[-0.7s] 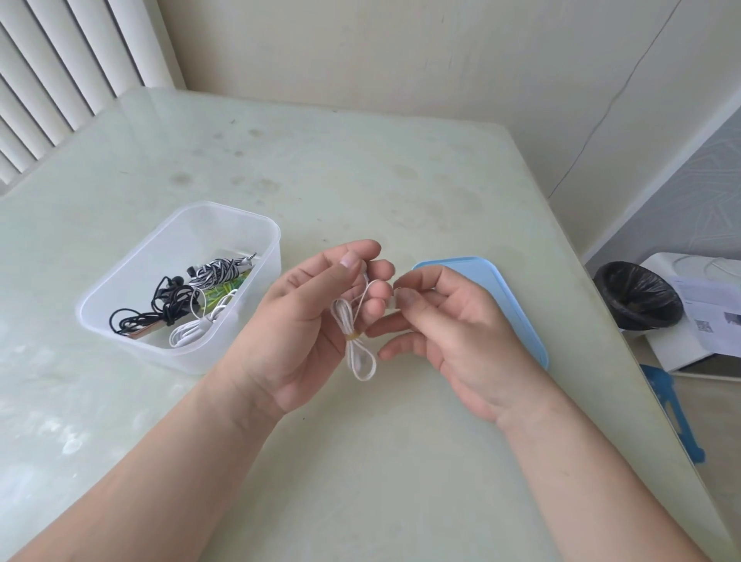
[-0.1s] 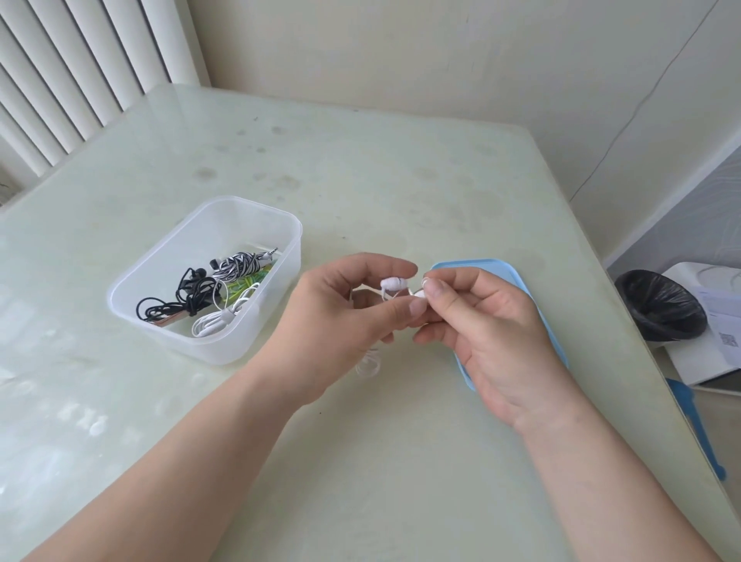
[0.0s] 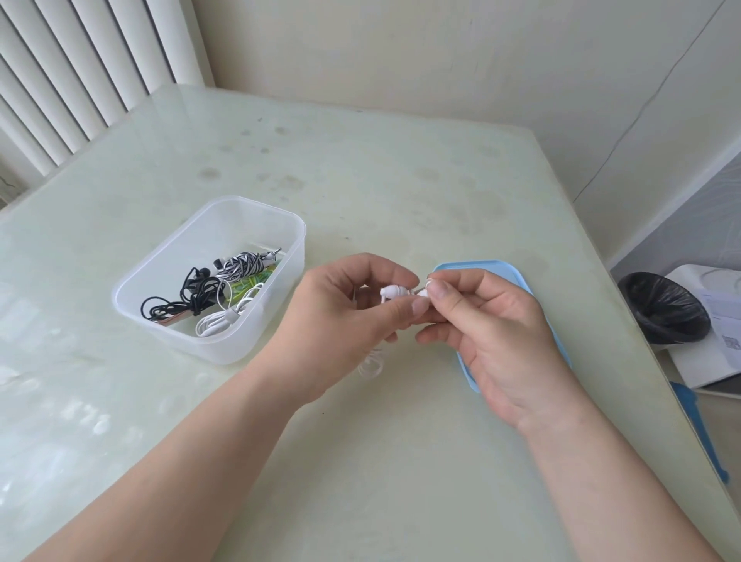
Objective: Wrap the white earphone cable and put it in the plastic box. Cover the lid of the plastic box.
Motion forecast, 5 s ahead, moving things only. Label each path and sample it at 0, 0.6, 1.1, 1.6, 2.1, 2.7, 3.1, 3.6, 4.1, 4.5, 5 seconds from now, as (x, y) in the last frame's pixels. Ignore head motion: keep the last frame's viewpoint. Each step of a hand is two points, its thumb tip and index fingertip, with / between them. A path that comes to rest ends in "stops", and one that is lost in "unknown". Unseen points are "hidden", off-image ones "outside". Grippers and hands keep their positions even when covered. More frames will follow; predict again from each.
white bundled earphones: (384, 311) (390, 304) (378, 295) (374, 298) (372, 296) (374, 298) (373, 280) (230, 173) hidden hidden hidden
clear plastic box: (214, 280) (214, 280) (214, 280) (214, 280) (214, 280) (214, 280) (214, 280) (214, 280) (209, 264) (290, 265) (344, 329)
blue plastic lid: (507, 294) (507, 294) (507, 294) (507, 294) (507, 294) (507, 294) (507, 294) (507, 294) (507, 294) (527, 350) (556, 155)
left hand: (420, 302)/(413, 293) (417, 314)/(416, 293) (414, 294)/(405, 292) (412, 285)/(407, 286) (412, 283)/(400, 292) (408, 283)/(406, 286) (400, 265)/(414, 247) (233, 169)/(247, 162) (260, 329)/(215, 341) (355, 325)/(318, 346) (405, 352)/(412, 234)
right hand: (436, 289)/(428, 286) (437, 286)/(426, 290) (434, 293)/(427, 286) (437, 293)/(428, 287) (434, 295)/(428, 280) (436, 293)/(428, 276) (413, 290)/(405, 240) (329, 285)/(314, 282) (409, 326)/(428, 312) (479, 347)/(469, 345) (590, 175)/(560, 206)

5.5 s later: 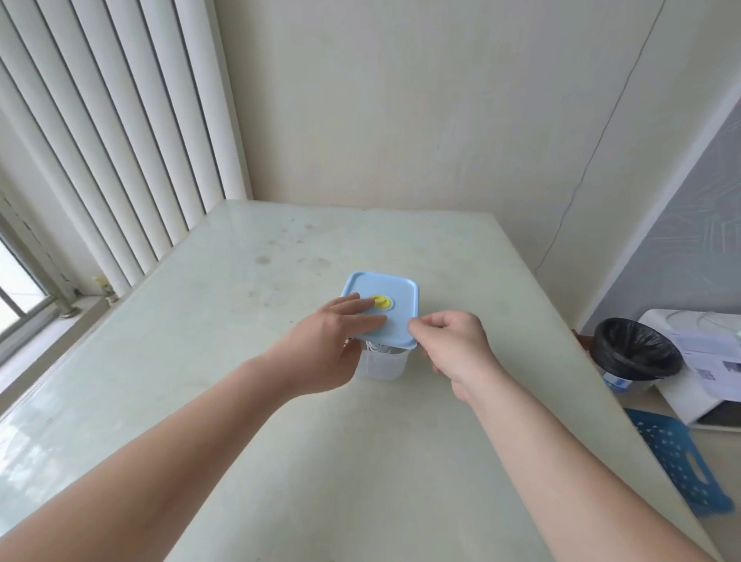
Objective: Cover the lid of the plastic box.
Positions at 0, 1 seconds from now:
blue plastic lid: (381, 307) (372, 295)
left hand: (351, 339)/(386, 320) (354, 338)/(362, 316)
right hand: (415, 326)/(416, 339) (409, 307)/(399, 318)

